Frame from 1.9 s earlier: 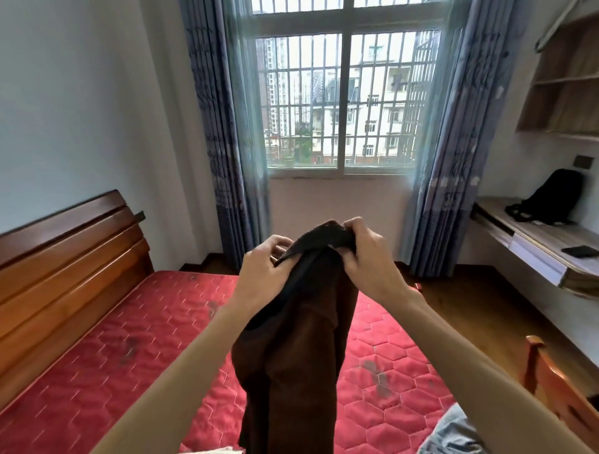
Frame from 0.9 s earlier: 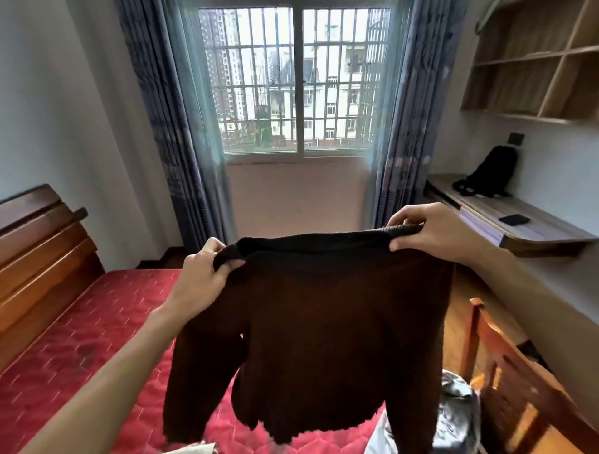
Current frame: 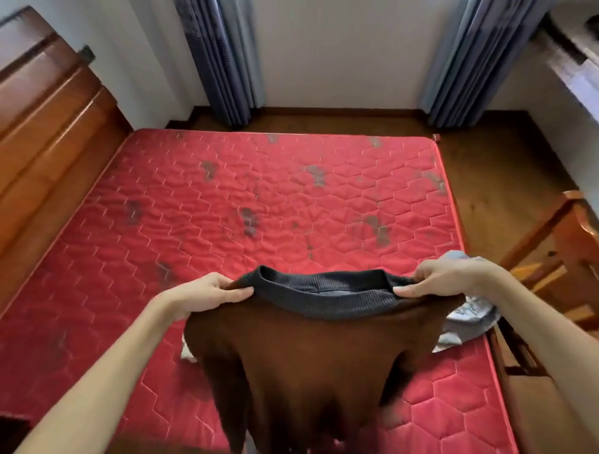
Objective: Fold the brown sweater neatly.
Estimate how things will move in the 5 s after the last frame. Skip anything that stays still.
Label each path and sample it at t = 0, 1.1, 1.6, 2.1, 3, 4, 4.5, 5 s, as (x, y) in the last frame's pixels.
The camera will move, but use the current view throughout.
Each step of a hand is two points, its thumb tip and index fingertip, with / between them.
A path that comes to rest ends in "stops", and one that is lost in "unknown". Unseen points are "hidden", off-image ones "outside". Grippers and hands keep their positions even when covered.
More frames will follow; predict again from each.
brown sweater with gray trim: (318, 370) (321, 331) (314, 340) (319, 334) (319, 328) (337, 344) (322, 347) (305, 349)
left hand: (254, 292)/(249, 310) (252, 321)/(232, 304) unknown

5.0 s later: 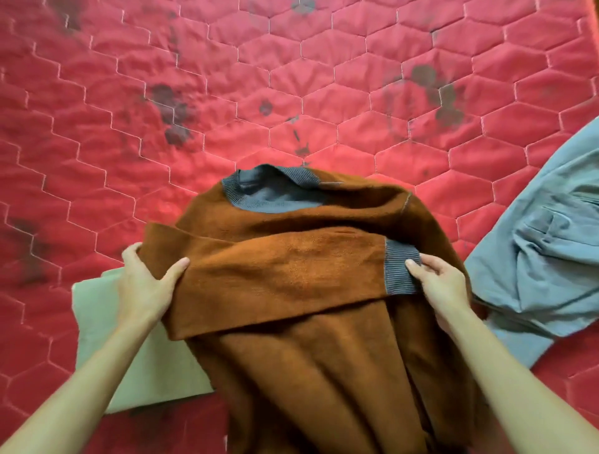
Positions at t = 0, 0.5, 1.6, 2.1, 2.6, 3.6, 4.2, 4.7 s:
brown sweater with gray trim: (314, 314) (314, 317) (286, 312) (306, 307) (316, 296) (332, 301) (334, 293) (329, 293)
left hand: (186, 258)/(141, 243) (326, 286)/(324, 258) outside (557, 158)/(563, 169) (179, 291)/(177, 290) (216, 273)/(197, 271) (268, 405)/(236, 393) outside
right hand: (409, 261)/(410, 253) (430, 358)/(458, 365) unknown

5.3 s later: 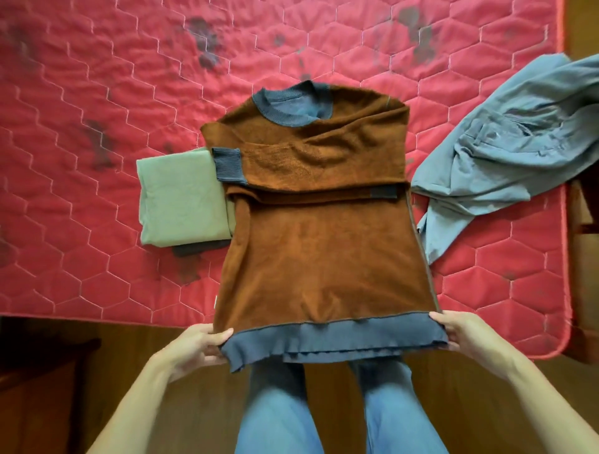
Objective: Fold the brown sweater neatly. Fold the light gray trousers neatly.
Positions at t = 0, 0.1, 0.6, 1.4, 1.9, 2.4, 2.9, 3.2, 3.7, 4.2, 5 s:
brown sweater with gray trim: (318, 220) (319, 217) (307, 141) (334, 151) (357, 159) (353, 154) (345, 143) (314, 112) (300, 155) (310, 182) (309, 177)
light gray trousers: (505, 145) (505, 145) (505, 145) (505, 145) (505, 145) (505, 145) (505, 145) (505, 145) (505, 145) (505, 145) (527, 143)
left hand: (240, 333)/(241, 337) (227, 329)/(226, 331) (185, 104)/(189, 99) (261, 141)/(236, 123) (297, 183)/(285, 158) (286, 194)/(269, 168) (276, 142)/(273, 136) (271, 90)/(297, 107) (266, 152)/(249, 155) (285, 188)/(268, 164) (438, 193)/(435, 170)
right hand: (420, 307)/(414, 319) (452, 289)/(438, 304) (423, 74)/(428, 83) (412, 147)/(417, 150) (443, 159)/(443, 158) (434, 161)/(438, 161) (390, 134)/(394, 131) (277, 113)/(277, 103) (322, 166)/(349, 157) (336, 200)/(352, 199) (448, 191)/(468, 181)

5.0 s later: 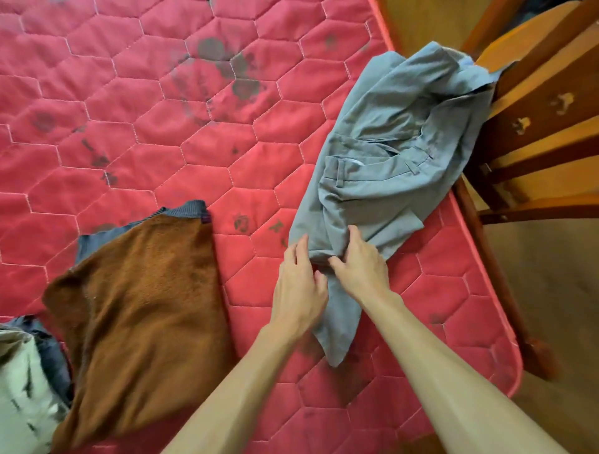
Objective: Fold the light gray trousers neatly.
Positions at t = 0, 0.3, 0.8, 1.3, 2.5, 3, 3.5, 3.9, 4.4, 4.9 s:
light gray trousers: (393, 168) (425, 154) (411, 145) hidden hidden hidden hidden hidden hidden hidden
left hand: (317, 271)/(305, 237) (333, 232)/(304, 216) (345, 281)/(345, 277) (258, 278)/(280, 253) unknown
right hand: (331, 255)/(350, 231) (307, 311)/(306, 314) (328, 211)/(380, 191) (595, 111)/(558, 112) unknown

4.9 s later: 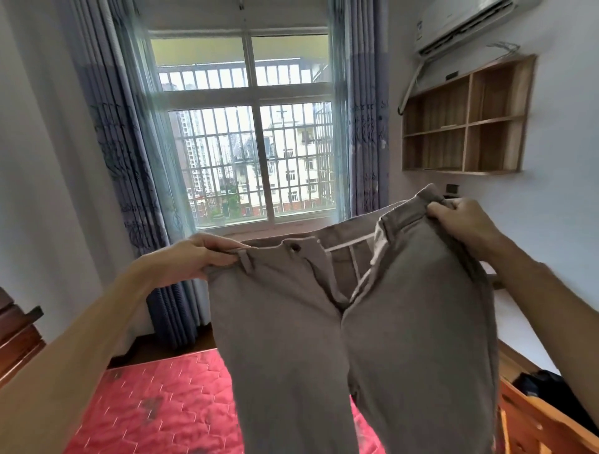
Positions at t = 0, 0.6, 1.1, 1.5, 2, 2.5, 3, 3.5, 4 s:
light gray trousers: (360, 342) (321, 366) (307, 364) (313, 354) (299, 350) (291, 350) (292, 352) (307, 349) (322, 330)
left hand: (237, 263)/(254, 262) (284, 267)/(281, 274) (272, 238)/(274, 221) (273, 276)/(259, 238) (285, 266)/(262, 227) (289, 261)/(268, 223) (289, 274)/(277, 241) (288, 265)/(274, 251) (310, 277)/(302, 254)
right hand: (427, 206)/(429, 221) (340, 249)/(342, 257) (293, 274)/(291, 259) (322, 250)/(314, 243) (346, 243)/(349, 245) (319, 284)/(328, 259) (323, 271)/(326, 263) (318, 255)/(329, 254) (343, 274)/(345, 262)

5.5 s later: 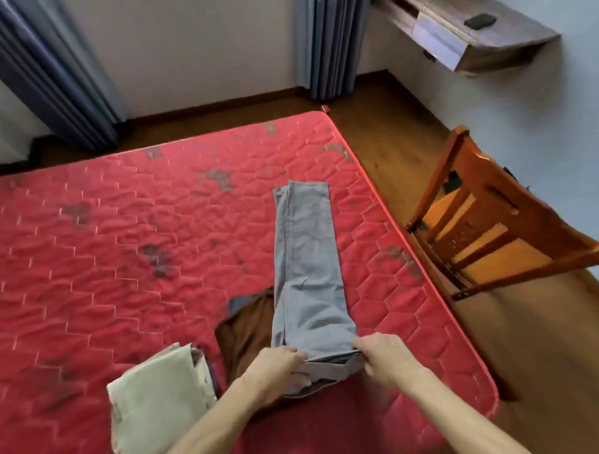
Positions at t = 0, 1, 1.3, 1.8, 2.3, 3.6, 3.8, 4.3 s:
light gray trousers: (311, 290) (309, 288) (317, 294) (339, 351) (362, 351) (345, 304) (345, 294) (335, 293)
left hand: (308, 380)/(298, 364) (295, 299)/(273, 286) (304, 335)/(277, 321) (319, 401)/(297, 380) (338, 363)/(337, 362) (327, 288)/(323, 282) (329, 270)/(330, 275) (315, 264)/(318, 269)
right hand: (369, 360)/(359, 351) (328, 307)/(340, 316) (335, 326)/(340, 330) (362, 406)/(367, 410) (405, 359)/(395, 367) (359, 294)/(356, 289) (364, 285)/(357, 281) (355, 272)/(348, 273)

